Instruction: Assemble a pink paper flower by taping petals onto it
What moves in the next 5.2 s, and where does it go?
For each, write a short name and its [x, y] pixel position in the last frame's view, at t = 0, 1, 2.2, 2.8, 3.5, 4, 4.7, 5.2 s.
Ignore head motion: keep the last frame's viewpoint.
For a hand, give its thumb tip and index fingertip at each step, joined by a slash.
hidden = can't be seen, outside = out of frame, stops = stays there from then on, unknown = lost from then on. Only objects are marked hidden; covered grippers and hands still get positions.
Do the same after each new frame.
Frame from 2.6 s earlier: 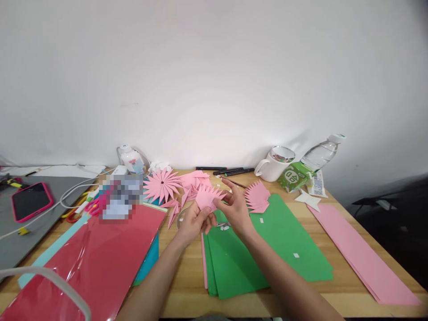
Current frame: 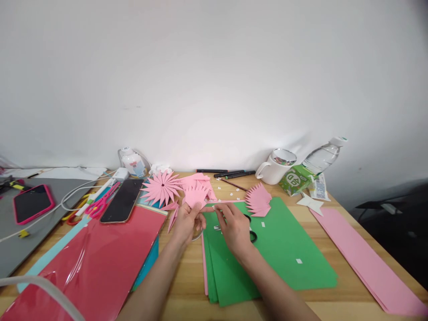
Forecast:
partly assembled pink paper flower: [195, 197] [196, 196] [205, 198] [210, 202] stops
folded pink paper petal: [208, 210] [208, 210] [217, 206] hidden hidden hidden hidden hidden
left hand: [205, 202]/[207, 210] [204, 201]/[207, 210] [212, 207]/[207, 211] [217, 212]/[210, 210] [219, 213]/[213, 210] [217, 212]/[212, 209] [219, 213]/[214, 212] [215, 213]/[213, 212]

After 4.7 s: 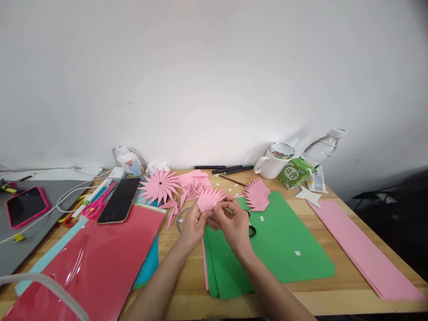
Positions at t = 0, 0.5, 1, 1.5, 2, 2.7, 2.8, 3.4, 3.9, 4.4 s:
left hand: [218, 210]/[212, 209] [213, 210]/[212, 209] [210, 211]/[209, 214] [213, 209]/[209, 213] [215, 207]/[205, 215] [215, 208]/[207, 212] [215, 207]/[206, 211] [214, 209]/[209, 210] [212, 208]/[213, 211] [213, 208]/[216, 208]

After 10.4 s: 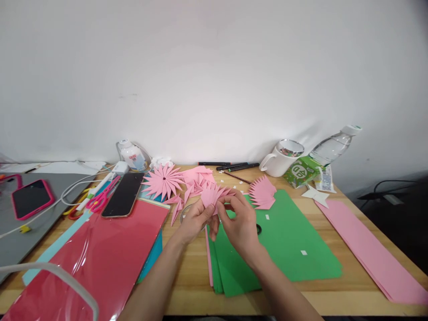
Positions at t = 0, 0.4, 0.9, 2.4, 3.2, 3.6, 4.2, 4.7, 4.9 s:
partly assembled pink paper flower: [212, 195] [213, 196] [208, 192] [219, 202] [217, 203] [210, 199] [210, 198] [187, 189] [194, 193]
left hand: [217, 207]/[220, 214] [218, 207]/[225, 208] [212, 201]/[212, 209] [226, 208]/[227, 212] [221, 206]/[218, 211] [221, 205]/[215, 206] [219, 202]/[215, 201] [198, 192]/[193, 193] [201, 197]/[193, 191]
right hand: [221, 203]/[217, 206] [226, 200]/[222, 200] [220, 208]/[219, 204] [220, 207]/[222, 204] [224, 203]/[223, 205] [218, 212]/[218, 201] [220, 210]/[218, 200] [209, 228]/[203, 226] [210, 220]/[206, 220]

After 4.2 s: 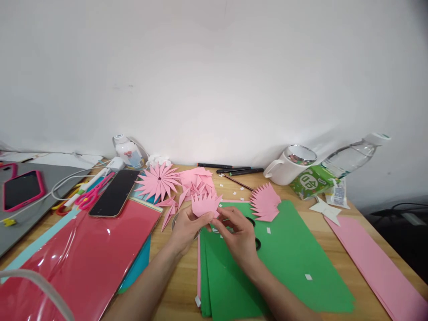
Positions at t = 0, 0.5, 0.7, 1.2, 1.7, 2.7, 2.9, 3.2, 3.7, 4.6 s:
partly assembled pink paper flower: [205, 206] [180, 194] [188, 198] [170, 199] [152, 194] [154, 196] [158, 195] [160, 196] [162, 197] [158, 197]
black-handled scissors: [243, 233] [243, 233] [243, 233] [237, 233] [232, 220] [201, 239] [201, 237] [204, 238] [228, 231] [218, 234]
roll of double-sided tape: [185, 225] [188, 228] [188, 221] [193, 219] [182, 213] [182, 215] [184, 215] [185, 216] [189, 216] [184, 214]
left hand: [214, 212]/[211, 209] [191, 197]/[187, 198] [195, 203]/[187, 195] [181, 198]/[176, 197] [164, 193]/[166, 197] [165, 194]/[165, 195] [168, 194]/[166, 194] [170, 195]/[168, 194] [174, 195]/[170, 193] [169, 195]/[165, 194]
right hand: [215, 219]/[213, 208] [202, 237]/[195, 234] [204, 229]/[199, 229] [256, 235]/[238, 225] [229, 250]/[232, 211] [198, 247]/[198, 226] [197, 244]/[197, 225] [198, 244]/[198, 237] [222, 227]/[222, 221] [208, 231]/[215, 213]

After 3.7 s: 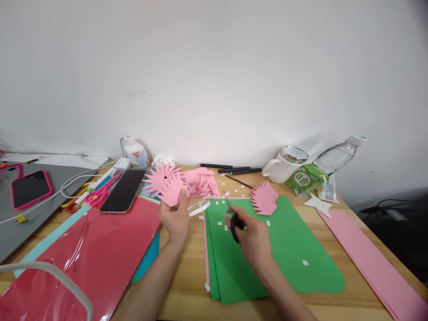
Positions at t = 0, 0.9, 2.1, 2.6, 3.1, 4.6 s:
partly assembled pink paper flower: [173, 191] [168, 191] [171, 193] [171, 193] [193, 193] [206, 196]
black-handled scissors: [233, 219] [227, 219] [206, 229] [209, 226] [237, 225] [242, 227]
roll of double-sided tape: [197, 209] [192, 207] [193, 209] [194, 209] [201, 220] [204, 223]
left hand: [183, 189]/[179, 188] [179, 189]/[174, 189] [181, 190]/[177, 190] [182, 191]/[178, 190] [196, 196]/[192, 200] [220, 208]/[216, 200]
right hand: [228, 218]/[227, 213] [216, 220]/[222, 204] [201, 233]/[201, 217] [202, 230]/[204, 226] [248, 231]/[234, 218] [222, 202]/[230, 185]

